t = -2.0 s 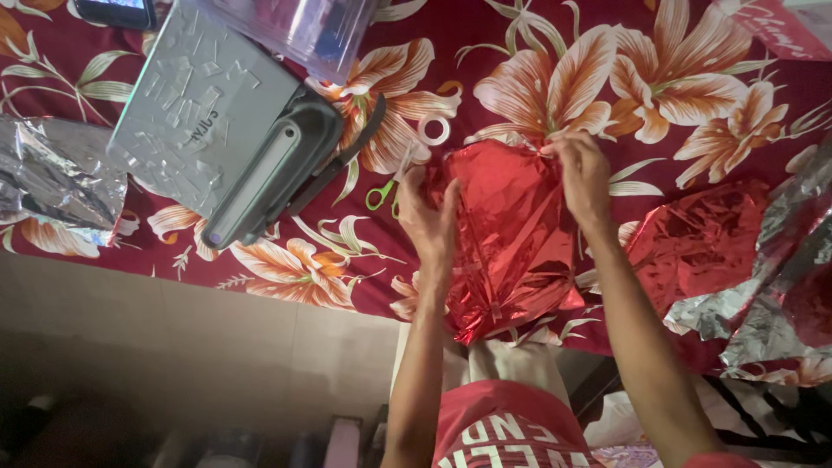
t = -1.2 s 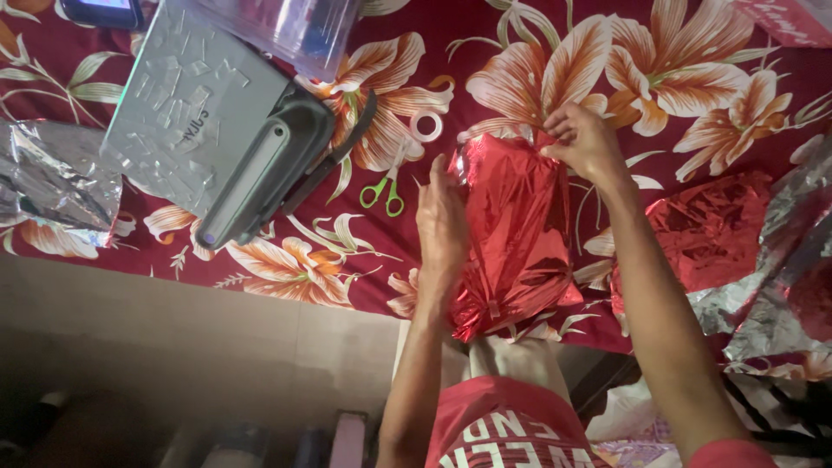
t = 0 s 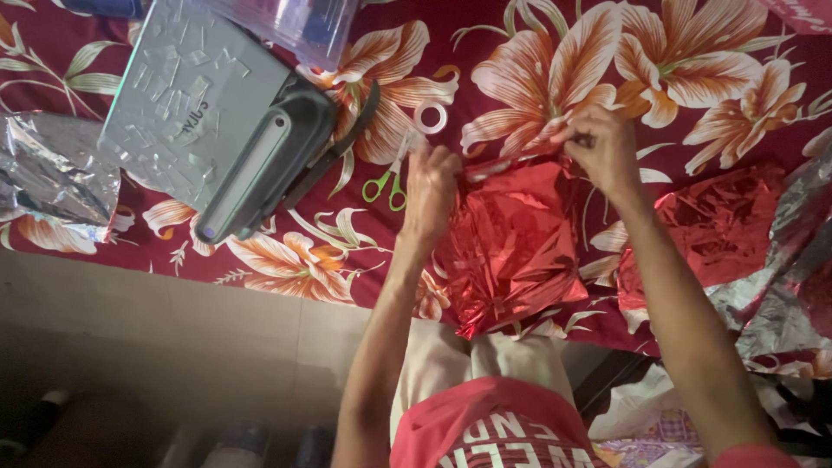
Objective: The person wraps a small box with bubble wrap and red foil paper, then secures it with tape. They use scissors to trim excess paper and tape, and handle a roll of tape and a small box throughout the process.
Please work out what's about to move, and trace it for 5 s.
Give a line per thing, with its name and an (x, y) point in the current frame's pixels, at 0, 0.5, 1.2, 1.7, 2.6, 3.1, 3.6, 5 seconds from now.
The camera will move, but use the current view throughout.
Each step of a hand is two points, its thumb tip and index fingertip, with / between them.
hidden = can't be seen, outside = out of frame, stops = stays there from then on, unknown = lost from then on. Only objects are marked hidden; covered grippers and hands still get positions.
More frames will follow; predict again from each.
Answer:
left hand: (438, 181)/(457, 169) (455, 196)/(465, 179) (457, 189)/(466, 163) (472, 172)/(470, 168) (470, 182)/(479, 166) (494, 184)/(484, 180) (483, 191)/(489, 180) (455, 224)/(473, 192)
right hand: (559, 138)/(555, 134) (559, 151)/(545, 137) (561, 144)/(554, 138) (563, 148)/(557, 140) (570, 146)/(565, 137) (538, 164)/(554, 136) (557, 157)/(558, 150) (545, 168)/(547, 156)

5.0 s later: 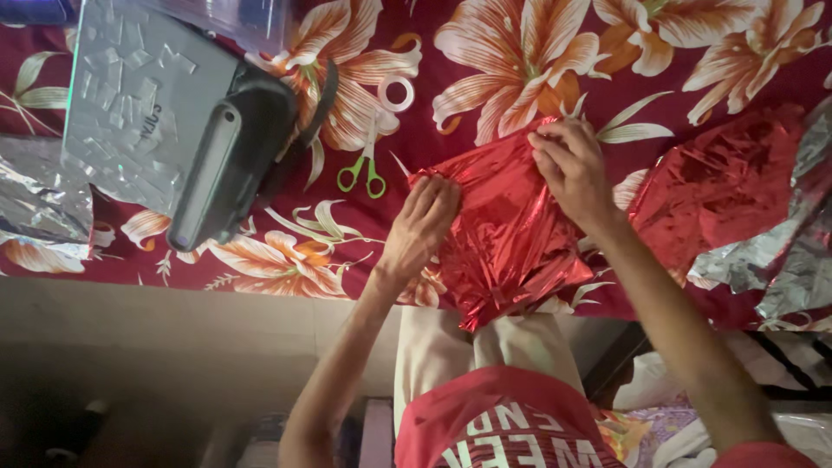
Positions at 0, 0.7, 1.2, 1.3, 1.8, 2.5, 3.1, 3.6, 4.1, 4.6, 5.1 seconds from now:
red foil-wrapped package: (504, 227) (495, 222) (497, 224) (497, 222) (497, 223) (483, 222) (484, 235) (488, 238) (487, 226) (488, 241) (504, 242)
left hand: (439, 216)/(455, 181) (442, 207)/(425, 170) (442, 203)/(435, 157) (440, 194)/(444, 151) (440, 197)/(443, 160) (361, 176)/(349, 142) (108, 47)/(92, 20) (121, 44)/(112, 39) (180, 122)/(157, 118) (508, 161)/(510, 151) (509, 155)/(499, 149)
right hand: (529, 151)/(531, 138) (502, 165)/(528, 136) (505, 160)/(530, 134) (504, 159)/(530, 133) (507, 154)/(533, 129) (500, 155)/(520, 128) (502, 167)/(523, 142) (511, 173)/(525, 146) (512, 168)/(528, 138) (498, 184)/(522, 162) (524, 176)/(524, 160)

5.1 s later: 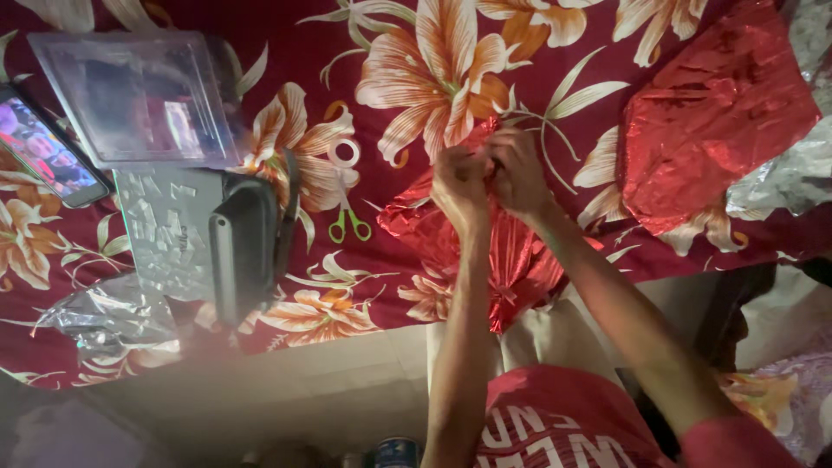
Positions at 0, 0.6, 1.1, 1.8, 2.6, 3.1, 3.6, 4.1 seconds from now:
red foil-wrapped package: (497, 230) (488, 226) (478, 230) (470, 228) (473, 229) (473, 230) (471, 232) (461, 235)
left hand: (476, 151)/(467, 149) (463, 152)/(475, 155) (464, 163)/(468, 153) (413, 208)/(412, 200) (416, 212)/(412, 201) (413, 210)/(411, 193) (418, 201)/(420, 188) (415, 220)/(417, 203)
right hand: (494, 166)/(490, 152) (478, 165)/(482, 147) (474, 172)/(477, 148) (482, 154)/(475, 144) (432, 164)/(422, 166) (451, 176)/(437, 177) (443, 189)/(431, 181) (440, 187)/(430, 179)

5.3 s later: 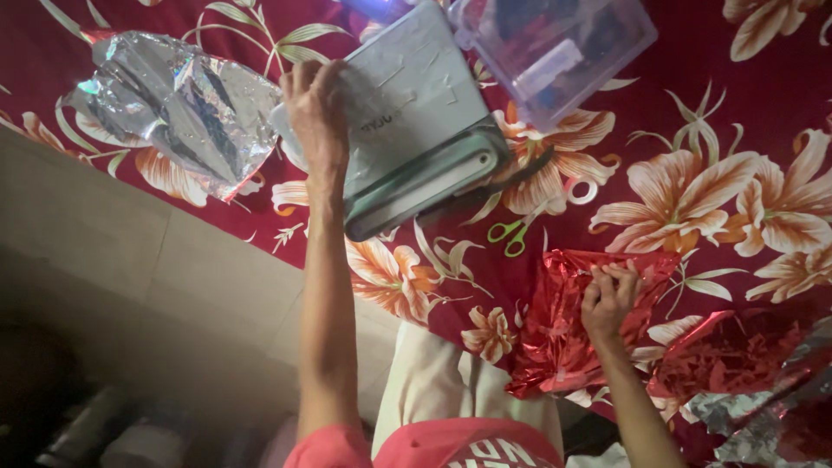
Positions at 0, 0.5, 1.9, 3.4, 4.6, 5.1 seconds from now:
red foil-wrapped package: (581, 321) (581, 322) (598, 315) (619, 315) stops
left hand: (337, 98)/(342, 63) (345, 74)/(365, 52) (574, 276)/(582, 261) (576, 277)/(583, 268) (574, 266)/(576, 250) (561, 259)/(569, 250)
right hand: (598, 278)/(593, 268) (597, 278)/(592, 269) (585, 274)/(589, 262) (577, 268)/(580, 269) (575, 276)/(568, 273) (564, 278)/(572, 279)

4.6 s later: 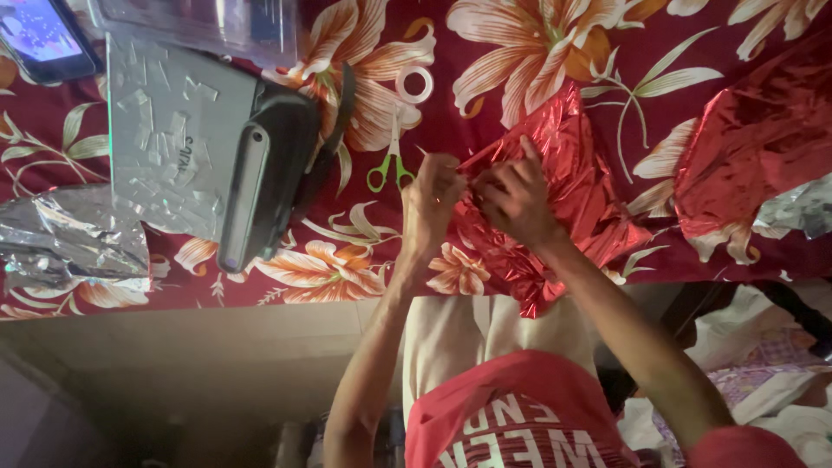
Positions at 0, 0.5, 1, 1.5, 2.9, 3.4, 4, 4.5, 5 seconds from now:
red foil-wrapped package: (547, 204) (550, 206) (554, 205) (551, 203) (522, 210) (518, 220) (526, 214) (532, 209) (546, 212)
small clear tape piece: hidden hidden hidden hidden hidden hidden hidden (460, 171) (508, 168)
left hand: (461, 182)/(454, 164) (454, 178)/(455, 166) (466, 194)/(473, 174) (462, 200)/(468, 182) (252, 193)/(236, 186) (201, 176)/(200, 162) (180, 200)/(168, 184) (451, 178)/(452, 164) (502, 160)/(498, 150)
right hand: (487, 186)/(479, 187) (466, 197)/(479, 192) (462, 204)/(485, 195) (463, 203)/(480, 192) (471, 191)/(462, 175) (474, 197)/(467, 178) (474, 196)/(466, 178) (476, 197)/(481, 162) (526, 173)/(520, 152)

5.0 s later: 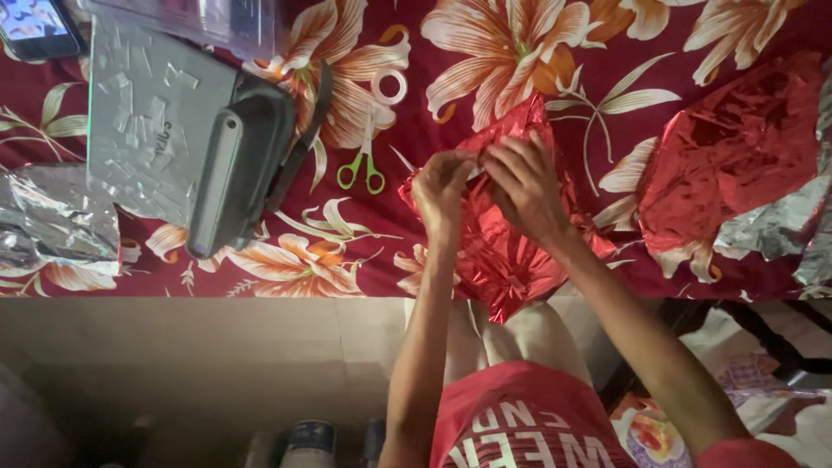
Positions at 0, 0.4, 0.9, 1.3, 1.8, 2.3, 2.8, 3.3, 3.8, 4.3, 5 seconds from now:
red foil-wrapped package: (510, 214) (507, 207) (499, 210) (496, 209) (501, 209) (502, 209) (503, 199) (539, 175) (490, 151) (496, 138) outside
small clear tape piece: (474, 169) (474, 156) (470, 151) (474, 158) hidden hidden hidden hidden hidden hidden hidden
left hand: (469, 161)/(466, 150) (463, 154)/(461, 147) (464, 152)/(459, 146) (464, 150)/(461, 149) (469, 153)/(472, 149) (472, 155)/(475, 150) (470, 173)/(473, 148) (499, 176)/(489, 136) (373, 158)/(415, 135) (475, 184)/(470, 155) outside
right hand: (493, 175)/(486, 153) (484, 160)/(478, 133) (482, 153)/(479, 150) (486, 153)/(481, 151) (487, 161)/(483, 154) (503, 155)/(492, 144) (536, 193)/(566, 150) (553, 236)/(595, 199) (518, 190)/(533, 161) (553, 133)/(552, 123) (481, 79)/(517, 42)

